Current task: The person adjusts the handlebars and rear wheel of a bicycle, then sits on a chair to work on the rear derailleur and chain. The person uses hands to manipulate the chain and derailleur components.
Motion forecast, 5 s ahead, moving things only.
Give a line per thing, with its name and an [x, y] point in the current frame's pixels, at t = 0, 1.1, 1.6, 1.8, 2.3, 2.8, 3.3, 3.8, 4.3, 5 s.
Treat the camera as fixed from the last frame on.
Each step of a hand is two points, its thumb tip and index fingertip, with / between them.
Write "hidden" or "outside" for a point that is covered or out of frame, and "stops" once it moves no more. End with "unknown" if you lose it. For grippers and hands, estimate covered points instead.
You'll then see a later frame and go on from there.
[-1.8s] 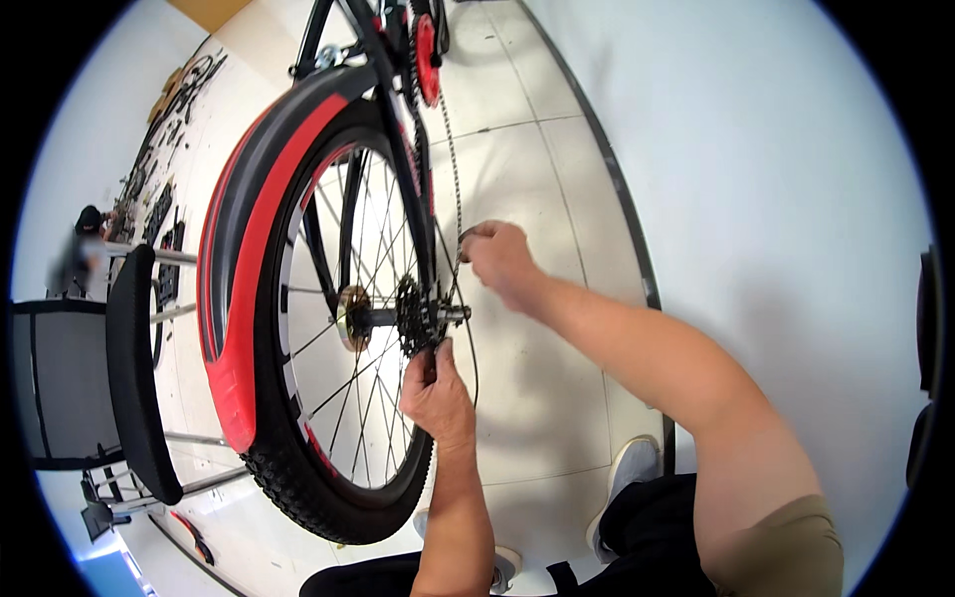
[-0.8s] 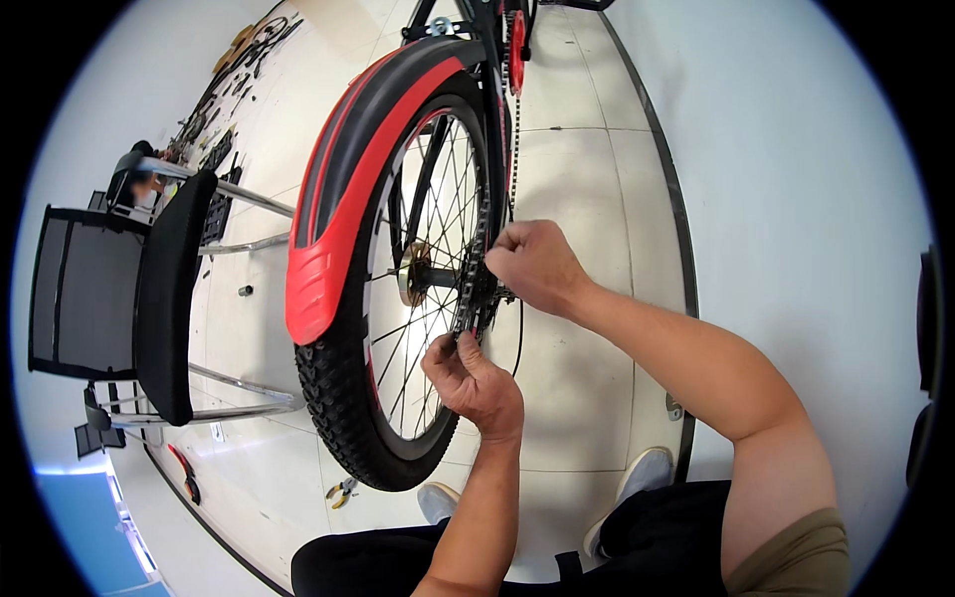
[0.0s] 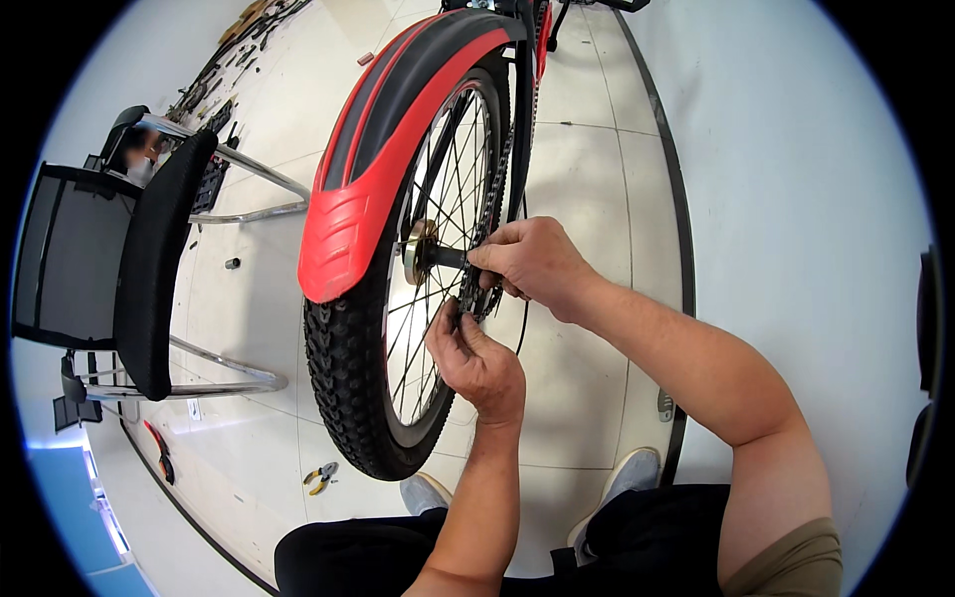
metal bicycle chain: [480, 246] [483, 236] [488, 239] [484, 237] [479, 234] [474, 227] stops
right hand: [476, 257]/[484, 269] [489, 315]/[490, 311] [493, 331]/[484, 324] [491, 338]/[484, 328] [488, 373]/[486, 319] [491, 379]/[492, 334] [477, 378]/[484, 320] [528, 310]/[522, 307] [507, 241]/[511, 251] [504, 253]/[503, 260]

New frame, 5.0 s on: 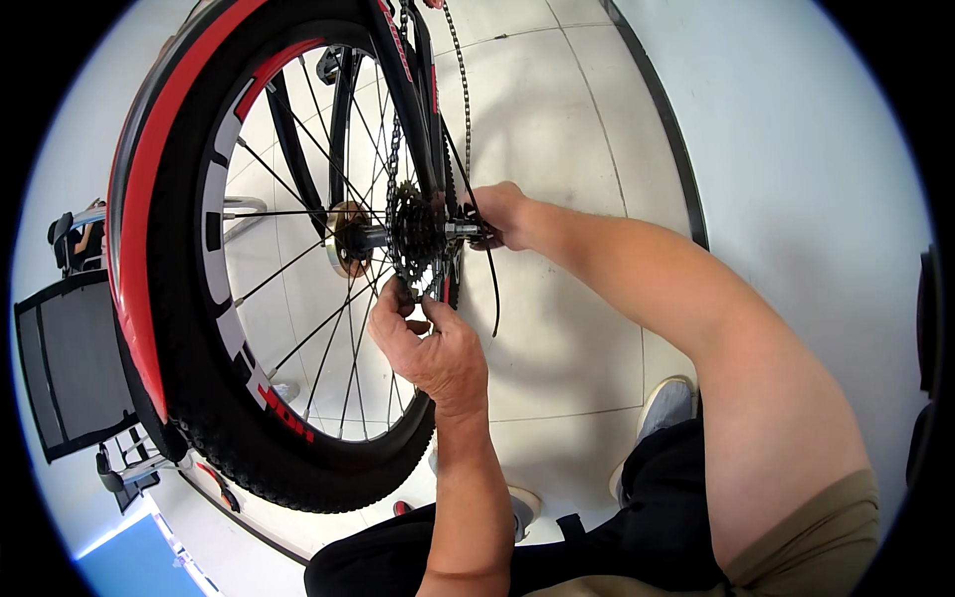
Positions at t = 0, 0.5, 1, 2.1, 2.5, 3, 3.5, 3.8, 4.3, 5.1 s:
metal bicycle chain: [392, 201] [400, 200] [388, 205] [398, 205] [395, 199] [385, 187] [366, 189] [365, 194] [361, 190] [395, 187]
left hand: [421, 301]/[395, 281] [426, 304]/[399, 283] [423, 301]/[396, 285] [428, 288]/[403, 285] [428, 277]/[403, 279] [430, 267]/[412, 271] [418, 273]/[403, 282] [410, 274]/[397, 279] [401, 279]/[390, 291] [407, 297]/[395, 290]
right hand: [457, 206]/[458, 213] [467, 211]/[463, 217] [464, 225]/[459, 230] [468, 251]/[458, 244] [472, 241]/[459, 239] [466, 234]/[469, 232] [459, 236]/[455, 228] [455, 239]/[456, 235] [456, 236]/[443, 233] [506, 132]/[484, 113]

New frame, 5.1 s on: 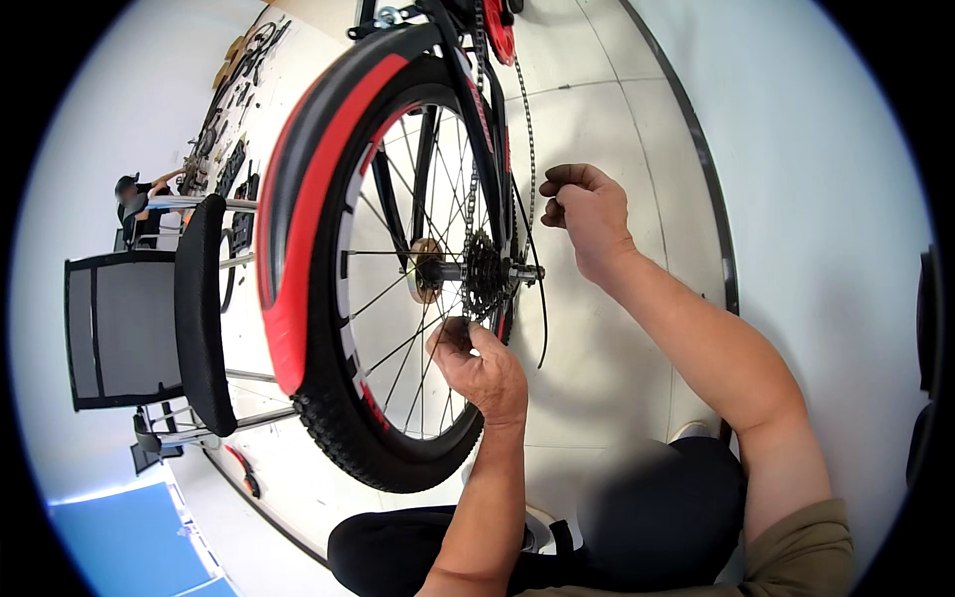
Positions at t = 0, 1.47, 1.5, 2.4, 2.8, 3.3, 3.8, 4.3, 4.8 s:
black and red bicycle: [418, 224] [420, 243] [421, 245] [434, 232] [435, 227] [438, 228] [437, 225] [425, 232] [424, 247]
metal bicycle chain: [470, 231] [486, 245] [487, 247] [475, 240] stops
black rear derailleur: [515, 284] [515, 284] [515, 284] [515, 284] [515, 284] [515, 284] [530, 267] [522, 278] [518, 291]
left hand: [472, 324]/[462, 317] [380, 472]/[325, 386] [376, 470]/[327, 384] [342, 449]/[375, 374] [340, 450]/[371, 374] [330, 435]/[367, 366] [334, 448]/[374, 373] [318, 460]/[365, 374] [324, 456]/[368, 368]
right hand: [565, 197]/[548, 178] [497, 280]/[478, 274] [498, 281]/[480, 276] [486, 172]/[499, 185] [483, 161]/[495, 178] [516, 147]/[515, 174] [526, 239]/[532, 249] [530, 273]/[527, 275] [516, 295]/[512, 296]

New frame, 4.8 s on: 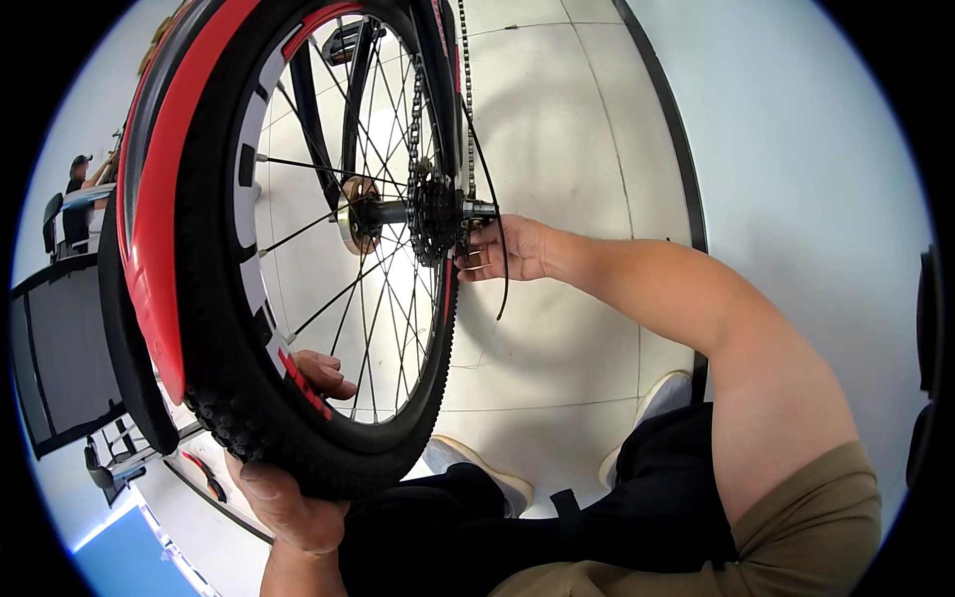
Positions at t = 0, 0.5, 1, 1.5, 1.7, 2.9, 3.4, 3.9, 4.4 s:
black and red bicycle: [351, 179] [402, 154] [371, 180] [319, 238] [364, 222] [366, 195] [295, 298] [272, 334] [287, 263]
black rear derailleur: [467, 231] [472, 219] [465, 226] [474, 230] [474, 226] [459, 229] [469, 226] [487, 213] [477, 214]
left hand: [238, 488]/[286, 343] [224, 472]/[272, 343] [224, 477]/[261, 349] [248, 486]/[298, 343] [226, 486]/[292, 347] [206, 466]/[260, 347] [220, 495]/[274, 356] [211, 497]/[283, 361] [228, 489]/[283, 348]
right hand: [465, 237]/[460, 238] [484, 219]/[475, 219] [470, 220]/[458, 235] [482, 220]/[463, 207] [477, 223]/[464, 205] [466, 225]/[456, 217] [475, 212]/[464, 196] [485, 194]/[471, 183] [481, 193]/[474, 185]

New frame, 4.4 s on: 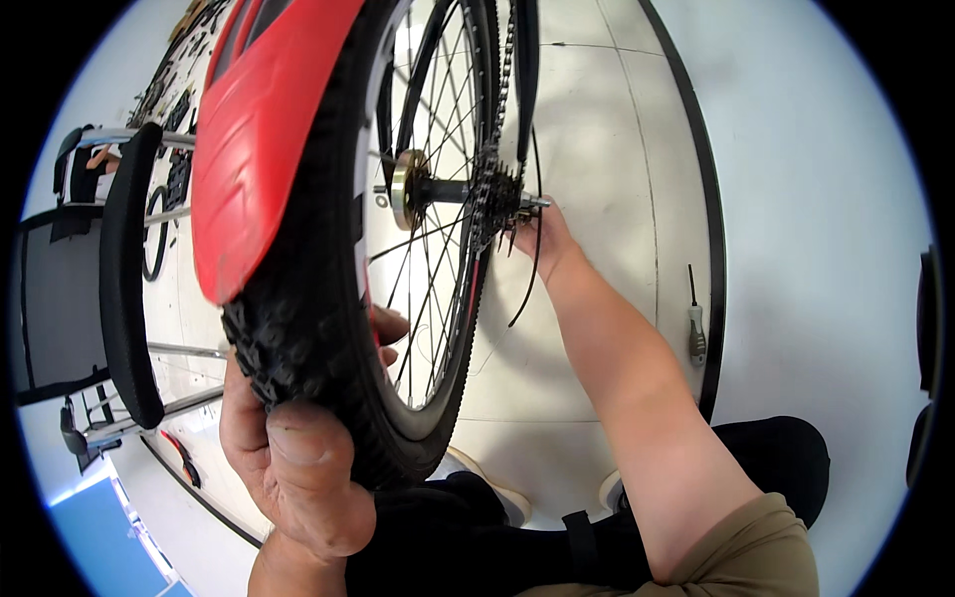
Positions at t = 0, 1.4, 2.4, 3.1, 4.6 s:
black and red bicycle: [403, 164] [470, 44] [514, 76] [405, 142] [438, 90]
metal bicycle chain: [492, 149] hidden hidden [512, 141] [633, 83]
black rear derailleur: [518, 216] hidden hidden [504, 230] [516, 217]
left hand: [257, 433]/[338, 286] [371, 449]/[327, 301] [419, 404]/[374, 297] [297, 414]/[324, 289] [514, 554]/outside
right hand: [521, 198]/[515, 189] [520, 224]/[505, 207] [542, 210]/[523, 199] [494, 218]/[493, 203] [510, 101]/[540, 122]

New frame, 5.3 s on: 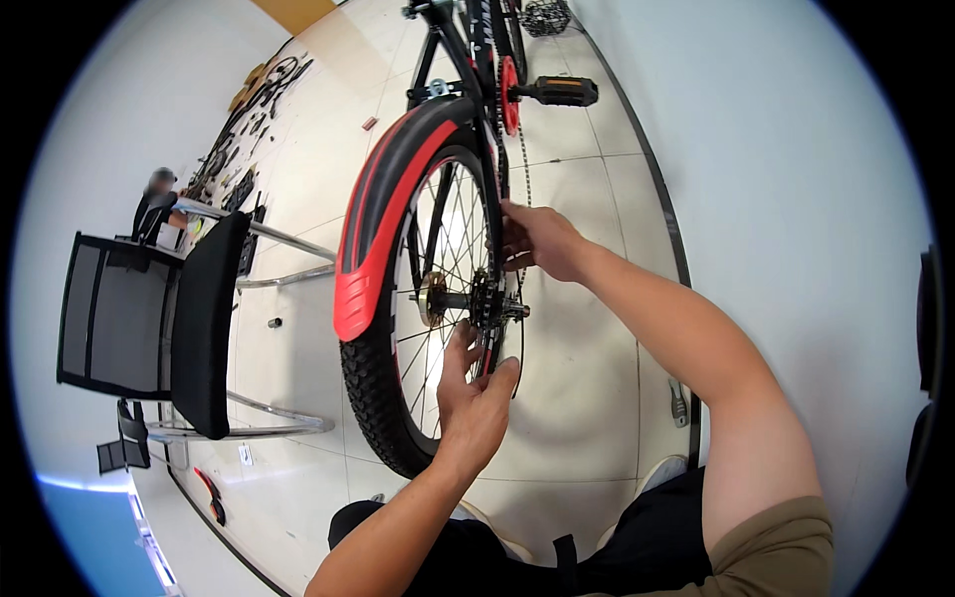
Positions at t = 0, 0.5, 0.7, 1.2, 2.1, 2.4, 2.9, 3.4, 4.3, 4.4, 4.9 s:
black and red bicycle: [440, 246] [440, 246] [440, 246] [440, 247] [438, 258] [428, 268] [466, 270] [465, 300] [450, 318] [438, 324] [435, 319]
metal bicycle chain: [500, 254] [487, 263] [490, 258] [491, 279] [482, 287] [486, 301] [513, 371] [510, 346] [504, 305] [490, 303] [483, 298]
left hand: [514, 361]/[471, 324] [508, 310]/[475, 276] [500, 297]/[468, 261] [491, 342]/[481, 336] [481, 355]/[476, 352] [489, 368]/[482, 362] [515, 380]/[507, 369] [530, 370]/[521, 360] [515, 333]/[507, 332] [514, 331]/[506, 328] [502, 327]/[503, 335]
right hand: [503, 205]/[496, 232] [483, 235]/[479, 240] [484, 236]/[482, 239] [477, 232]/[491, 240] [478, 232]/[494, 248] [475, 236]/[484, 243] [482, 282]/[485, 264] [484, 281]/[483, 275] [496, 277]/[491, 274] [484, 280]/[481, 276] [516, 284]/[502, 270]

